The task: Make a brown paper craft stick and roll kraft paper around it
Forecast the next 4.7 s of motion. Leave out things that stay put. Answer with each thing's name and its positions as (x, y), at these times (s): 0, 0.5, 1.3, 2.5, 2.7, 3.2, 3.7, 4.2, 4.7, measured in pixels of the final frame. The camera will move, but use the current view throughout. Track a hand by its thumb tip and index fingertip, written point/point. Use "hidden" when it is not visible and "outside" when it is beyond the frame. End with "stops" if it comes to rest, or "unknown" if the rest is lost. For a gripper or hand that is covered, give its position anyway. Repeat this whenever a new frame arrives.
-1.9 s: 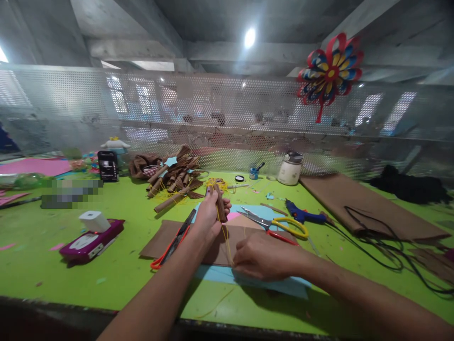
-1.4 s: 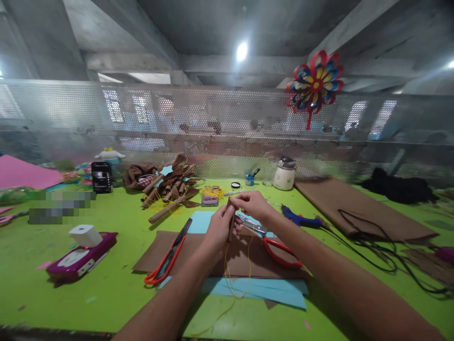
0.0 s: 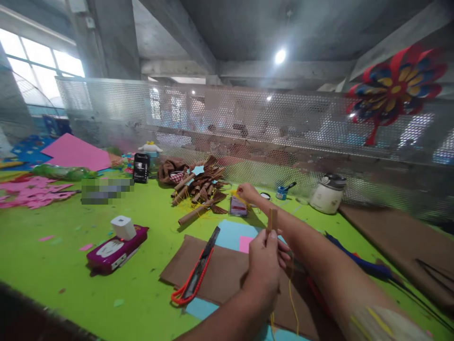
brown paper stick with yellow string: (272, 227) (275, 228) (278, 227) (307, 250) (309, 251) (306, 250) (294, 240) (273, 228) (275, 227)
left hand: (279, 229)/(282, 234) (282, 231)/(286, 237) (283, 233)/(286, 236) (318, 261)/(321, 259) (322, 266)/(323, 256) (317, 265)/(320, 262) (302, 251)/(305, 250) (282, 235)/(282, 235) (282, 237)/(285, 238)
right hand: (236, 194)/(238, 192) (240, 185)/(242, 185) (245, 207)/(237, 198) (316, 235)/(311, 244) (321, 234)/(316, 242) (316, 233)/(306, 226) (322, 217)/(319, 220) (332, 218)/(333, 223) (320, 204)/(319, 209)

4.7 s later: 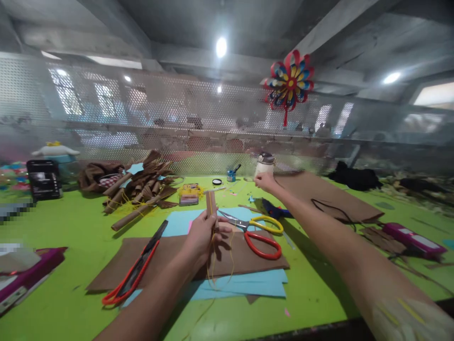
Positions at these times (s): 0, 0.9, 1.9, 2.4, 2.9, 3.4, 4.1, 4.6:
brown paper stick with yellow string: (211, 207) (188, 199) (214, 208) (214, 213) (219, 212) (224, 217) (213, 207) (207, 205)
left hand: (218, 214)/(220, 215) (195, 203)/(198, 198) (219, 214)/(220, 212) (220, 217)/(223, 215) (225, 219)/(226, 219) (231, 223)/(232, 225) (219, 213)/(222, 214) (213, 210)/(216, 208)
right hand: (255, 181)/(254, 185) outside (267, 201)/(267, 207) (260, 215)/(258, 219) (258, 213)/(257, 220) (259, 214)/(259, 220) (275, 198)/(273, 203) (272, 198)/(271, 204)

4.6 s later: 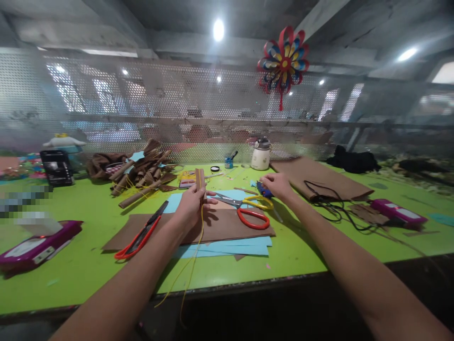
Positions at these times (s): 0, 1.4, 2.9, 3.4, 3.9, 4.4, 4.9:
brown paper stick with yellow string: (200, 184) (212, 190) (219, 193) stops
blue hot glue gun: (264, 189) hidden (250, 174) (248, 176) (252, 174) stops
left hand: (206, 189)/(208, 187) (217, 198)/(218, 197) (222, 202)/(225, 199) (222, 202)/(224, 200) (223, 202)/(226, 200) (223, 201)/(226, 201) (222, 200)/(225, 197)

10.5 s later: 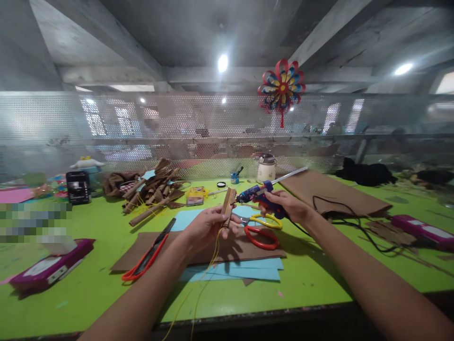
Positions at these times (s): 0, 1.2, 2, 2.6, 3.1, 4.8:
brown paper stick with yellow string: (228, 205) (229, 204) (230, 205) (229, 205) (228, 204) (241, 217)
blue hot glue gun: (259, 192) (263, 191) (269, 179) (269, 181) (263, 188) (281, 211)
left hand: (230, 218)/(236, 212) (232, 217)/(237, 211) (234, 218)/(238, 214) (234, 217)/(238, 214) (233, 217)/(237, 213) (242, 231)/(245, 222)
right hand: (266, 196)/(261, 206) (270, 192)/(264, 201) (275, 184)/(268, 192) (273, 187)/(267, 195) (270, 191)/(264, 200) (235, 213)/(243, 189)

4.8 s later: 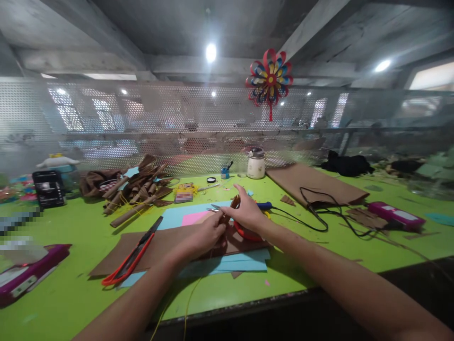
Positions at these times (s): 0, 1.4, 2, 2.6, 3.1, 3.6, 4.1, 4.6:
brown paper stick with yellow string: (229, 213) (226, 210) (226, 212) (226, 213) (227, 212) (215, 207) (211, 204) (207, 200)
left hand: (230, 227)/(234, 217) (230, 214)/(231, 218) (230, 216)/(229, 218) (228, 216)/(228, 219) (228, 216)/(230, 219) (216, 205)/(225, 210) (213, 203)/(216, 204) (209, 199)/(212, 200)
right hand: (223, 209)/(231, 185) (225, 208)/(227, 190) (229, 202)/(229, 193) (228, 202)/(228, 191) (234, 192)/(230, 195) (231, 199)/(238, 212) (231, 203)/(232, 207) (213, 227)/(208, 229)

